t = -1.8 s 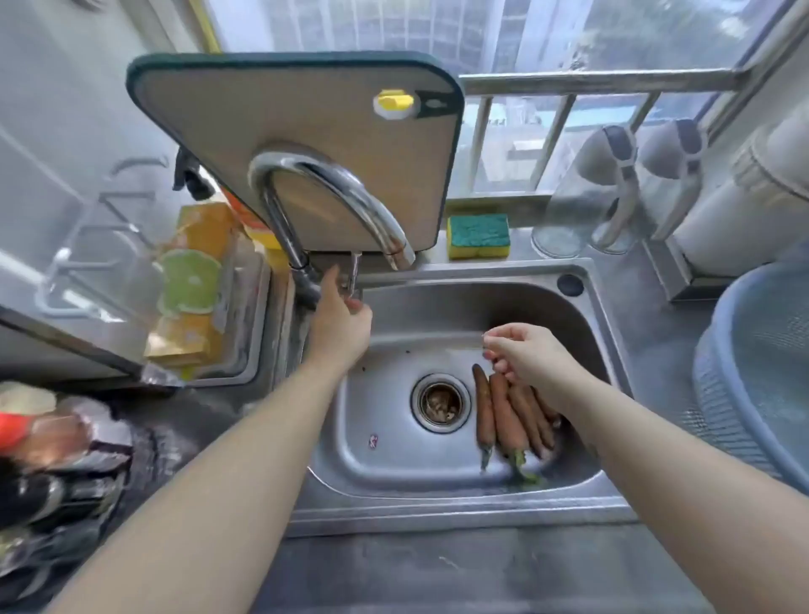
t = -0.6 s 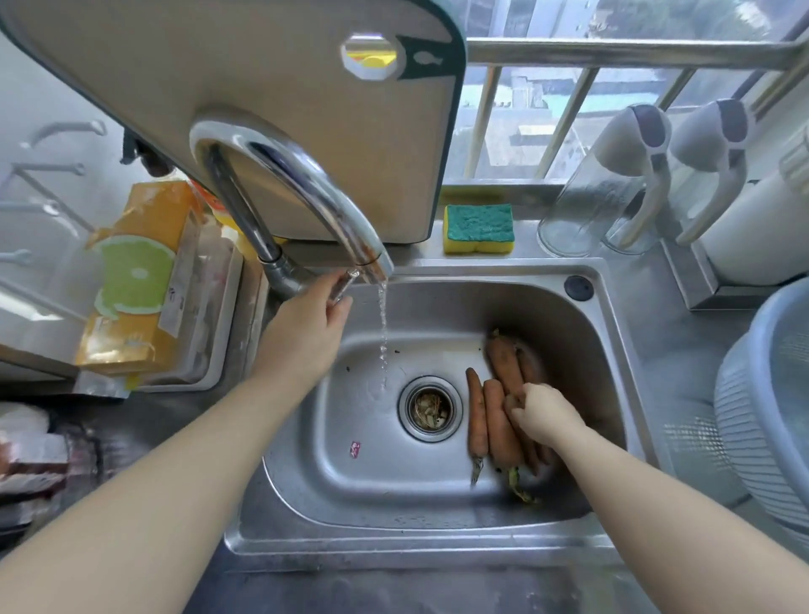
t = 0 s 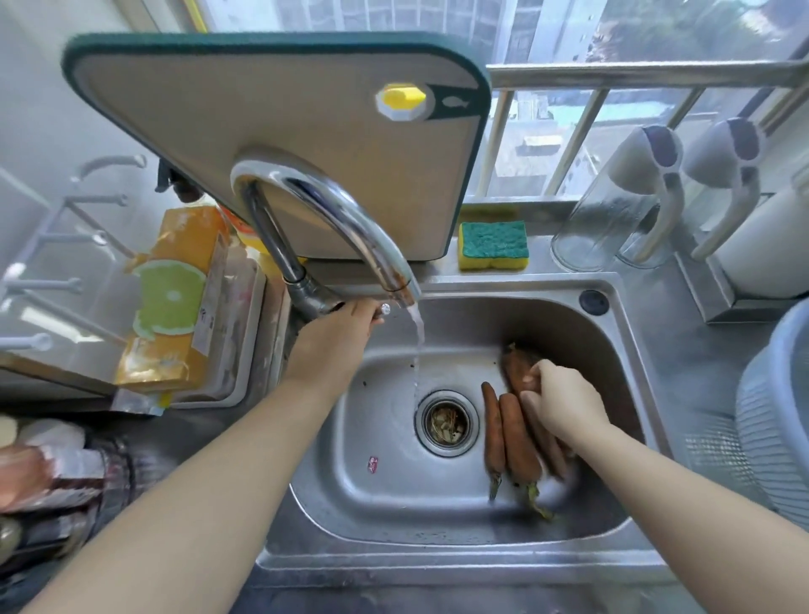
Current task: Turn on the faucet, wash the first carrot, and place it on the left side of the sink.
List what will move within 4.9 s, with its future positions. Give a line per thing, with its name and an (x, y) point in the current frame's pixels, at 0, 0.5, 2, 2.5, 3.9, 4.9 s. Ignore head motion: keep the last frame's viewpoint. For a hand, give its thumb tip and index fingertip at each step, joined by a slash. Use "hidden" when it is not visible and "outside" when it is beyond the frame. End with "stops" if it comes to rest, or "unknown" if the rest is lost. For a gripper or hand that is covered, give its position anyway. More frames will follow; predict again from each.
short tapered carrot without stem: (540, 415) (438, 416) (428, 403) (424, 394) (423, 382) (429, 384)
left hand: (378, 310)/(374, 304) (402, 378)/(416, 380) (430, 343)/(450, 392) (430, 343)/(446, 389) (427, 362)/(433, 401) (425, 366)/(438, 401)
right hand: (522, 385)/(533, 376) (436, 378)/(441, 364) (424, 346)/(419, 364) (429, 350)/(414, 329) (431, 337)/(417, 372) (434, 339)/(413, 356)

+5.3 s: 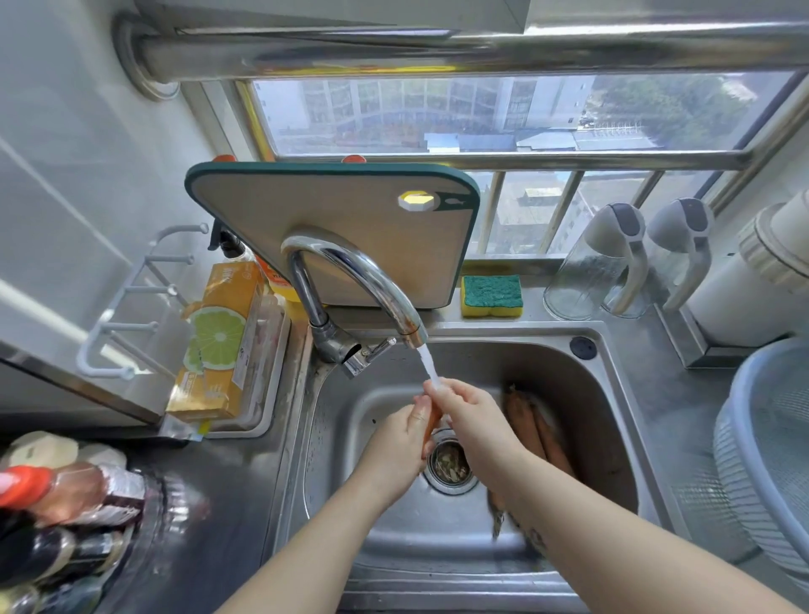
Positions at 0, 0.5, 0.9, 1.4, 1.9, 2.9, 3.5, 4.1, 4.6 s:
short tapered carrot without stem: (431, 418) (413, 426) (430, 423) (440, 416) (431, 417) (431, 399) (436, 402) (441, 400) (434, 396)
left hand: (427, 392)/(446, 430) (421, 381)/(440, 413) (429, 388)/(451, 413) (455, 403)/(460, 407) (434, 380)/(459, 403) (445, 398)/(455, 401) (442, 403)/(457, 407) (442, 390)/(455, 402) (441, 400)/(451, 395)
right hand: (425, 383)/(420, 402) (422, 392)/(410, 375) (437, 374)/(417, 385) (443, 363)/(429, 385) (440, 381)/(424, 371) (445, 399)/(437, 380) (451, 403)/(439, 384) (452, 403)/(440, 380) (450, 402)/(438, 377)

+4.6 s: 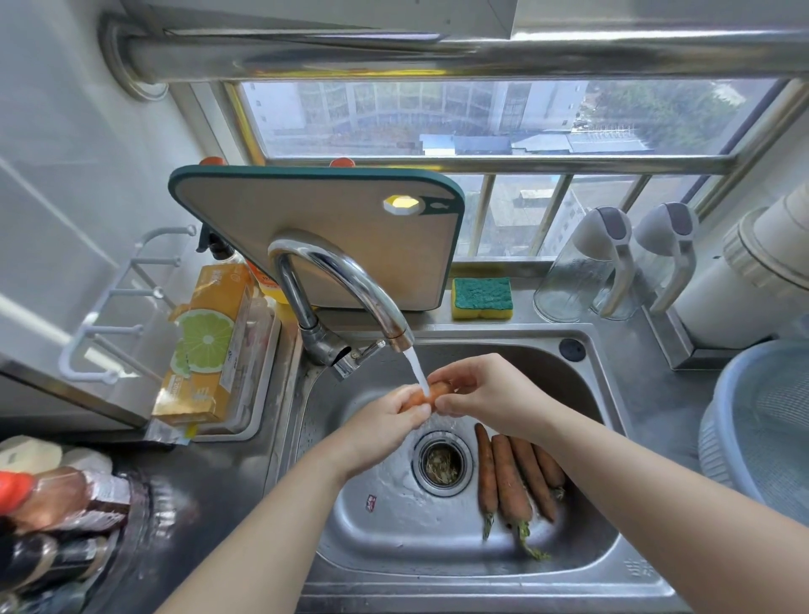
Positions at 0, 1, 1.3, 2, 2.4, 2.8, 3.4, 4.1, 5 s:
short tapered carrot without stem: (422, 399) (434, 402) (429, 406) (422, 407) (429, 414) (411, 409) (413, 408) (422, 416) (447, 392)
left hand: (430, 403)/(440, 398) (434, 402)/(452, 406) (431, 387)/(445, 416) (410, 376)/(436, 411) (427, 410)/(442, 423) (408, 379)/(427, 420) (429, 405)/(427, 405) (431, 382)/(452, 413) (416, 381)/(419, 384)
right hand: (439, 404)/(427, 379) (444, 403)/(435, 380) (438, 398)/(432, 380) (419, 410)/(415, 383) (431, 369)/(414, 398) (420, 393)/(402, 387) (419, 380)/(411, 389) (424, 367)/(419, 388) (457, 403)/(455, 374)

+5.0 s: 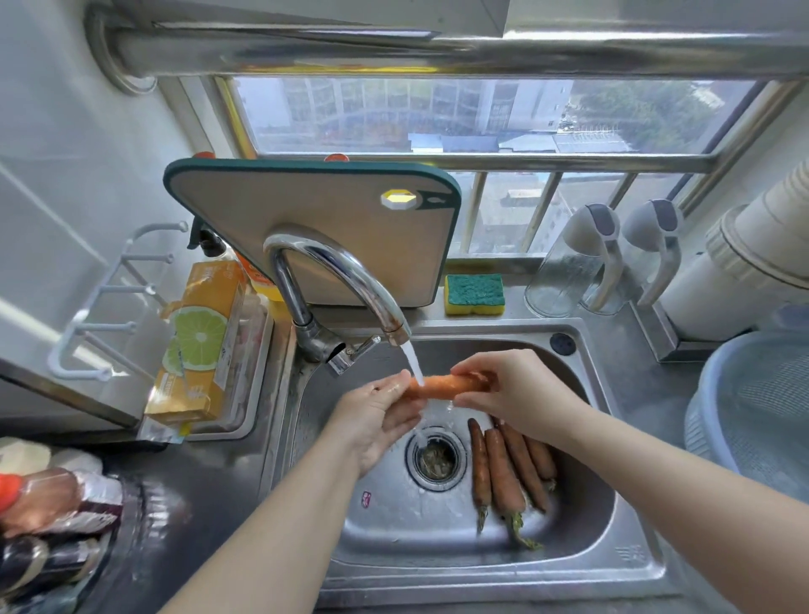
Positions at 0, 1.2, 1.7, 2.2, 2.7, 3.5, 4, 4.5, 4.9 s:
short tapered carrot without stem: (442, 386) (450, 415) (453, 407) (444, 407) (443, 420) (449, 417) (452, 418) (452, 385) (438, 398)
left hand: (412, 376)/(415, 378) (415, 375)/(434, 383) (401, 365)/(431, 387) (412, 368)/(434, 375) (407, 375)/(435, 391) (409, 366)/(435, 377) (404, 376)/(433, 386) (414, 391)/(421, 382) (422, 396)/(436, 423)
right hand: (453, 396)/(451, 368) (454, 435)/(456, 432) (448, 407)/(458, 424) (437, 412)/(444, 423) (440, 430)/(447, 446) (452, 426)/(454, 449) (456, 435)/(448, 407) (462, 386)/(461, 366) (415, 391)/(431, 382)

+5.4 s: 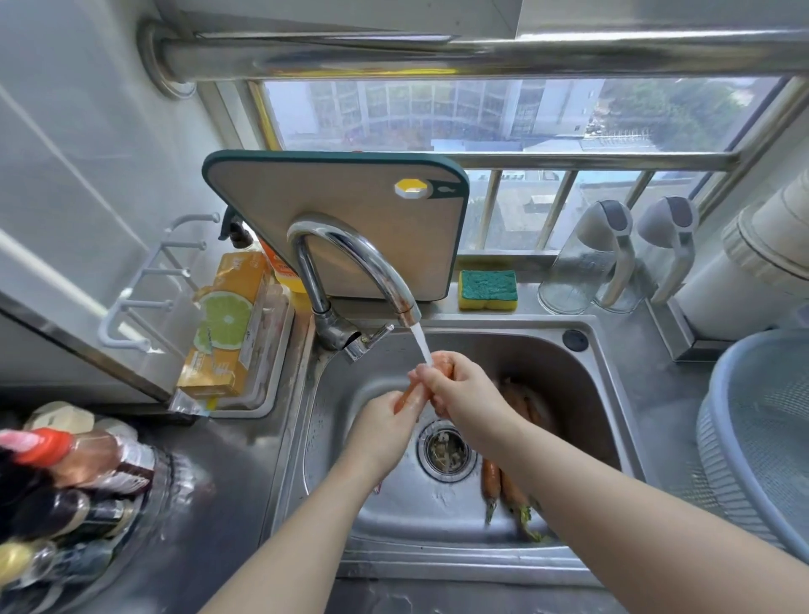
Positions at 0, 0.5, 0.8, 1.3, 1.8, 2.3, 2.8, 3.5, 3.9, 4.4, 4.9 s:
short tapered carrot without stem: (421, 386) (430, 400) (423, 391) (424, 397) (416, 397) (429, 382) (428, 374) (419, 370) (420, 374) (391, 374) (463, 346)
left hand: (427, 371)/(421, 422) (435, 404)/(436, 392) (405, 370)/(422, 387) (421, 366)/(442, 401) (406, 379)/(431, 397) (425, 382)/(446, 395) (428, 382)/(446, 380) (422, 380)/(438, 380) (428, 375)/(443, 367) (377, 353)/(403, 389) (422, 370)/(428, 361)
right hand: (418, 369)/(418, 369) (442, 356)/(428, 378) (429, 356)/(411, 359) (423, 363)/(420, 371) (430, 355)/(411, 361) (419, 370)/(418, 367) (417, 368)/(418, 345) (415, 367)/(410, 352) (427, 345)/(416, 352) (412, 360)/(401, 351) (483, 329)/(481, 324)

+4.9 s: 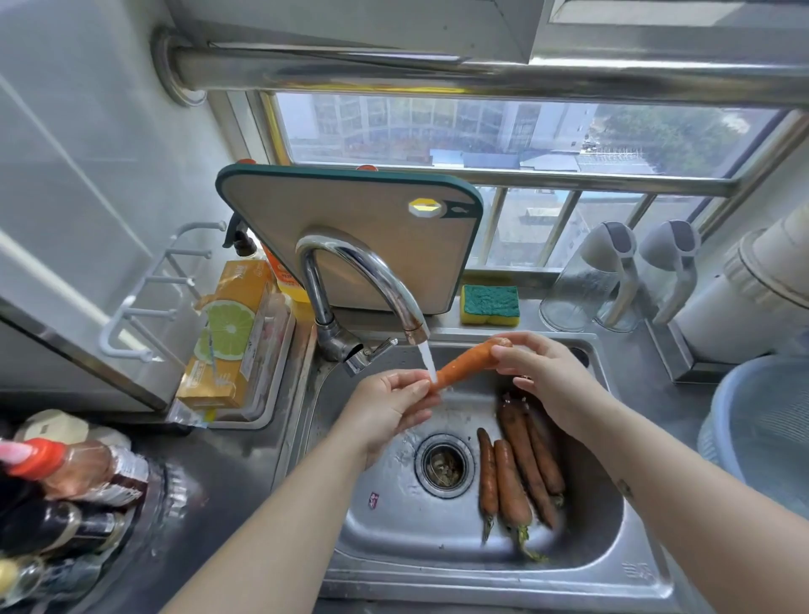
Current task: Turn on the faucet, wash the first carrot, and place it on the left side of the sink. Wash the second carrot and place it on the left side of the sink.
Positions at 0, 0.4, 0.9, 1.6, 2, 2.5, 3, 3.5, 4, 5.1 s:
short tapered carrot without stem: (468, 363) (418, 405) (342, 450) (294, 468) (266, 479) stops
slender carrot with dark stem: (487, 473) (487, 473) (487, 473) (487, 473) (486, 487) (484, 487) (441, 455) (423, 455) (425, 457) (444, 405)
left hand: (426, 387)/(432, 378) (433, 415)/(435, 391) (354, 440)/(345, 435) (308, 447)/(306, 420) (389, 467)/(396, 452) (392, 456)/(400, 445) (453, 445)/(456, 460) (434, 415)/(438, 459) (435, 413)/(448, 437) (439, 392)/(440, 424)
right hand: (488, 347)/(487, 342) (423, 373)/(431, 388) (417, 445)/(416, 448) (456, 459)/(455, 466) (487, 450)/(479, 435) (465, 440)/(467, 433) (439, 421)/(429, 427) (439, 394)/(421, 407) (432, 389)/(426, 402) (442, 390)/(449, 391)

